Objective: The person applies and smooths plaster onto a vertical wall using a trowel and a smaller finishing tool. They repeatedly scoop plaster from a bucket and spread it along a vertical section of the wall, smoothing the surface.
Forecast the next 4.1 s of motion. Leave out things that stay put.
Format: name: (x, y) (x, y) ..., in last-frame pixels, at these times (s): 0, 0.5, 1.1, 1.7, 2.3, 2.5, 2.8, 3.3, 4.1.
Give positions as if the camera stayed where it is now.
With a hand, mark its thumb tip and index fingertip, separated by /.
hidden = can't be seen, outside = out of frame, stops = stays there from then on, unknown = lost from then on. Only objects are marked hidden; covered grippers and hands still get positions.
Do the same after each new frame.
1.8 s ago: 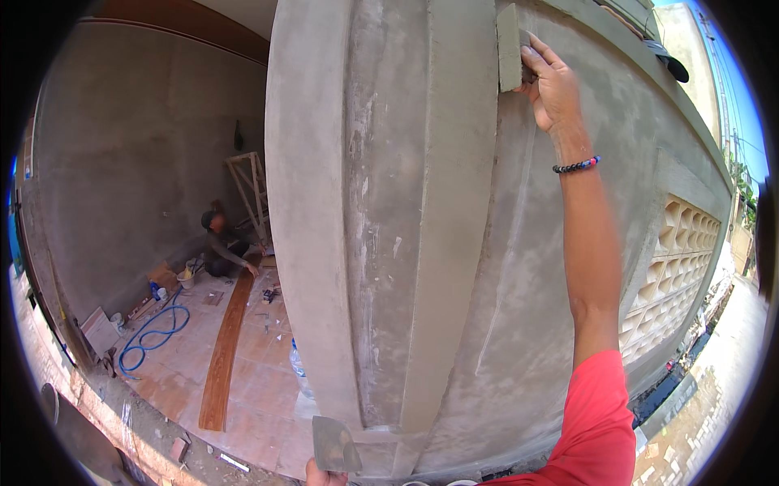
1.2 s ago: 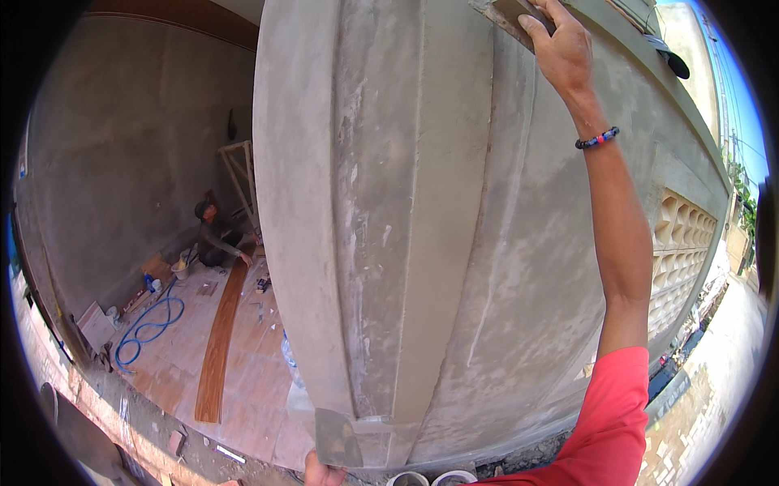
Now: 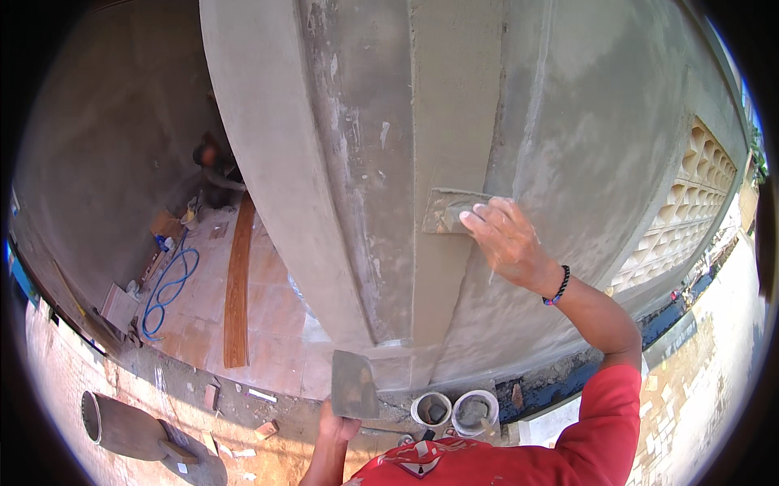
small wooden-handled finishing trowel: (454, 211) (525, 68) (487, 265) (478, 164) (475, 301) (505, 281) (484, 348) (510, 431) (473, 423)
large rectangular plastering trowel: (354, 385) (337, 384) (337, 385) (343, 386) (360, 380) (369, 378) (391, 389) (424, 417) (434, 425)
left hand: (343, 390)/(353, 380) (327, 387)/(338, 377) (324, 388)/(336, 380) (329, 387)/(343, 379) (346, 381)/(361, 373) (352, 384)/(366, 375) (376, 394)/(390, 386) (414, 416)/(425, 413) (429, 426)/(433, 422)
right hand: (484, 230)/(468, 214) (542, 73)/(535, 52) (498, 267)/(500, 243) (498, 179)/(501, 149) (483, 311)/(487, 288) (512, 294)/(510, 266) (499, 353)/(493, 341) (515, 438)/(511, 431) (475, 428)/(475, 423)

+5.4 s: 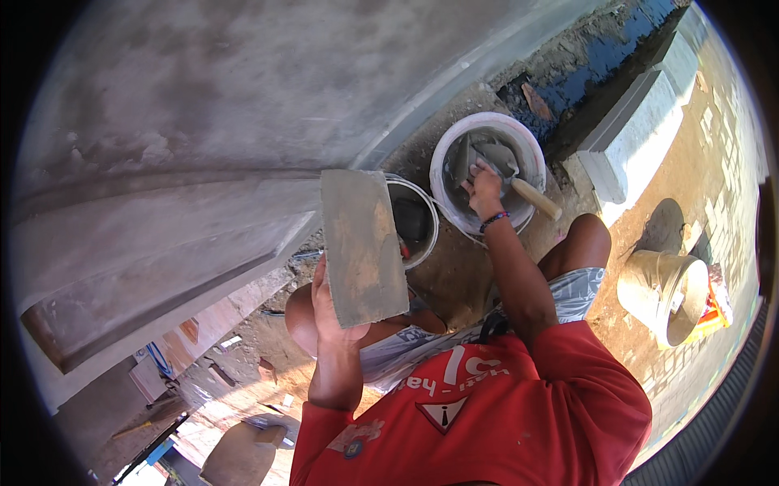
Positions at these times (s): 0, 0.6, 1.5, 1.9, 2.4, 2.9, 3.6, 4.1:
large rectangular plastering trowel: (363, 248) (363, 249) (193, 485) outside outside hidden outside outside
left hand: (336, 266)/(355, 233) (332, 269)/(345, 243) outside/(179, 465) outside outside unknown

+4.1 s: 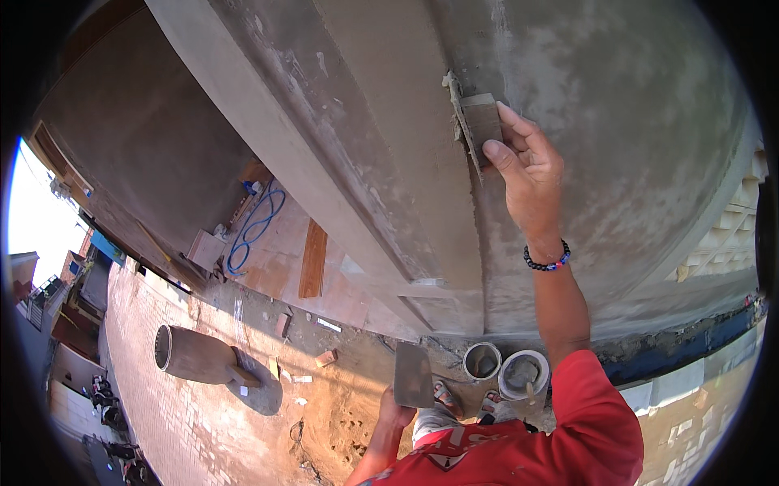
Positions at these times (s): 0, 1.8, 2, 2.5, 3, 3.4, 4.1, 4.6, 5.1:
small wooden-handled finishing trowel: (471, 124) (501, 163) (480, 128) (523, 220) (506, 201) (490, 198) (499, 183) (508, 236) (491, 186)
large rectangular plastering trowel: (414, 375) (439, 360) (436, 364) (430, 365) (429, 362) (429, 345) (411, 364) (418, 361) (421, 366)
left hand: (401, 380)/(412, 371) (425, 363)/(435, 354) (424, 365)/(433, 356) (422, 369)/(431, 360) (417, 368)/(427, 360) (410, 351)/(424, 342) (397, 369)/(409, 358) (405, 368)/(418, 356) (406, 372)/(418, 361)
right hand: (494, 144)/(499, 110) (541, 170)/(524, 147) (531, 138)/(498, 121) (531, 232)/(527, 199) (511, 218)/(524, 181) (496, 219)/(507, 190) (511, 197)/(516, 165) (517, 245)/(522, 215) (499, 201)/(504, 168)

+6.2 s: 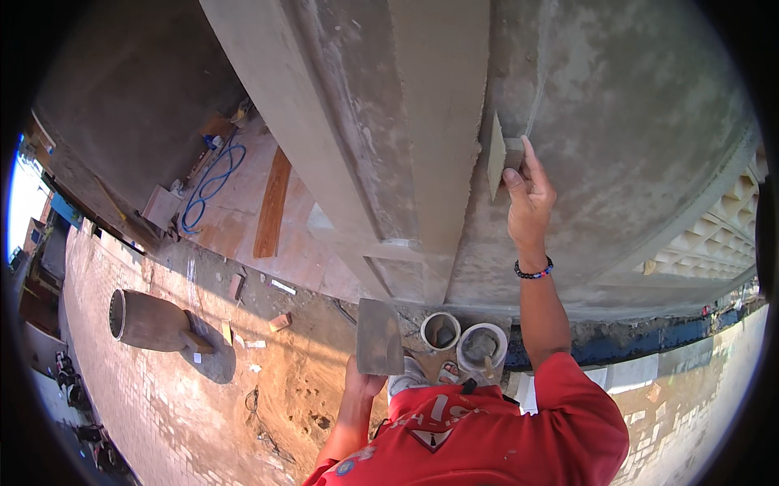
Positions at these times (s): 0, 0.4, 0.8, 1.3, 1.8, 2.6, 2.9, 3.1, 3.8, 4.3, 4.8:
small wooden-handled finishing trowel: (503, 154) (490, 212) (492, 128) (517, 131) (451, 223) (489, 156) (474, 223) (488, 210) (479, 202) (478, 210) (519, 115)
right hand: (508, 170)/(518, 143) (499, 219)/(509, 190) (500, 146)/(513, 113) (538, 159)/(547, 131) (479, 230)/(461, 213) (495, 172)/(504, 142) (483, 232)/(491, 205) (486, 227)/(500, 207) (482, 216)/(492, 194) (483, 220)/(491, 197) (530, 134)/(540, 101)

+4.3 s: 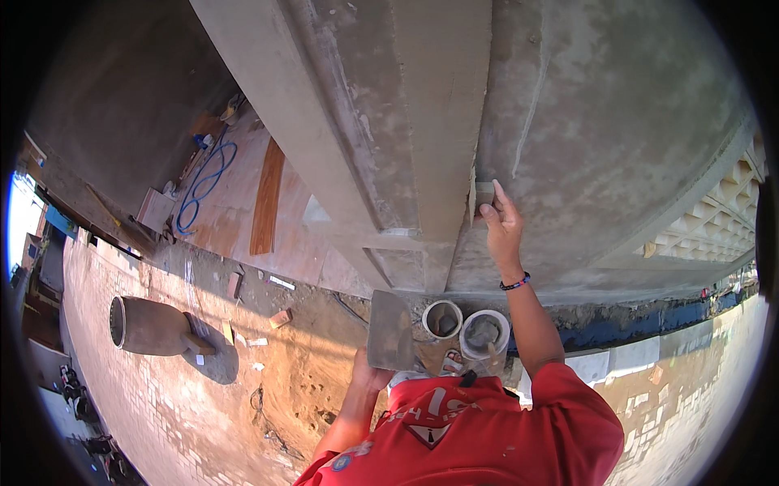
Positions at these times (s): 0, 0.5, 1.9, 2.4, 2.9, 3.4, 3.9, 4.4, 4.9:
small wooden-handled finishing trowel: (478, 196) (520, 98) (473, 214) (519, 112) (480, 173) (480, 194) (435, 222) (476, 187) (515, 118)
large rectangular plastering trowel: (391, 330) (394, 325) (395, 327) (395, 328) (396, 334) (395, 336) (381, 347) (394, 341) (396, 337)
left hand: (377, 339)/(389, 328) (381, 332)/(393, 321) (383, 331)/(393, 320) (381, 333)/(394, 323) (383, 339)/(395, 328) (381, 342)/(393, 330) (367, 353)/(376, 341) (381, 349)/(392, 337) (384, 343)/(395, 331)
right hand: (484, 206)/(491, 182) (531, 117)/(540, 84) (493, 223)/(487, 196) (530, 128)/(537, 95) (487, 185)/(494, 159) (476, 212)/(493, 199) (444, 234)/(452, 216) (480, 200)/(488, 177) (529, 134)/(537, 103)

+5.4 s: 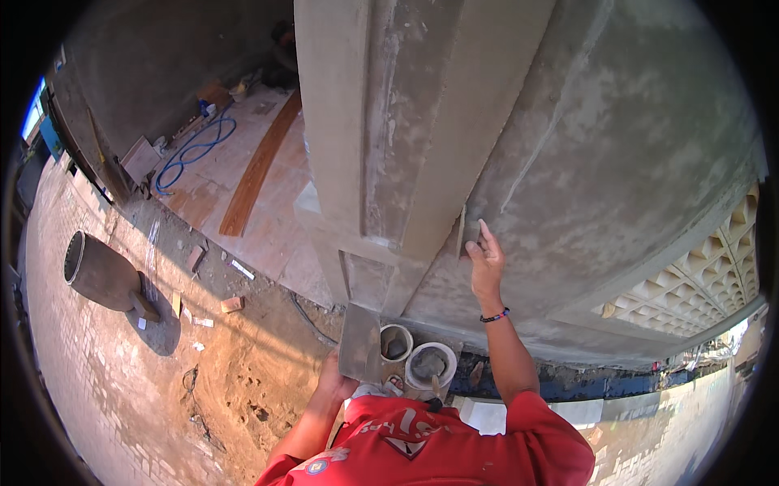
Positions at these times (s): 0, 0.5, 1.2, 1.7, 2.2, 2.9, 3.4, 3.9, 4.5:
small wooden-handled finishing trowel: (466, 231) (498, 108) (517, 187) (477, 195) (491, 219) (517, 133) (486, 208) (547, 119) (505, 186)
large rectangular plastering trowel: (360, 344) (368, 344) (349, 346) (358, 347) (357, 334) (356, 331) (367, 323) stops
left hand: (349, 346)/(360, 338) (357, 345)/(369, 337) (338, 349)/(349, 340) (345, 350)/(358, 342) (343, 339)/(357, 332) (344, 334)/(357, 326) (353, 326)/(366, 318) stops
right hand: (475, 237)/(484, 217) (525, 139)/(519, 112) (522, 199)/(532, 178) (480, 206)/(488, 188) (496, 231)/(504, 211) (526, 146)/(535, 124) (495, 214)/(503, 193) (556, 130)/(565, 111) (514, 194)/(526, 171)

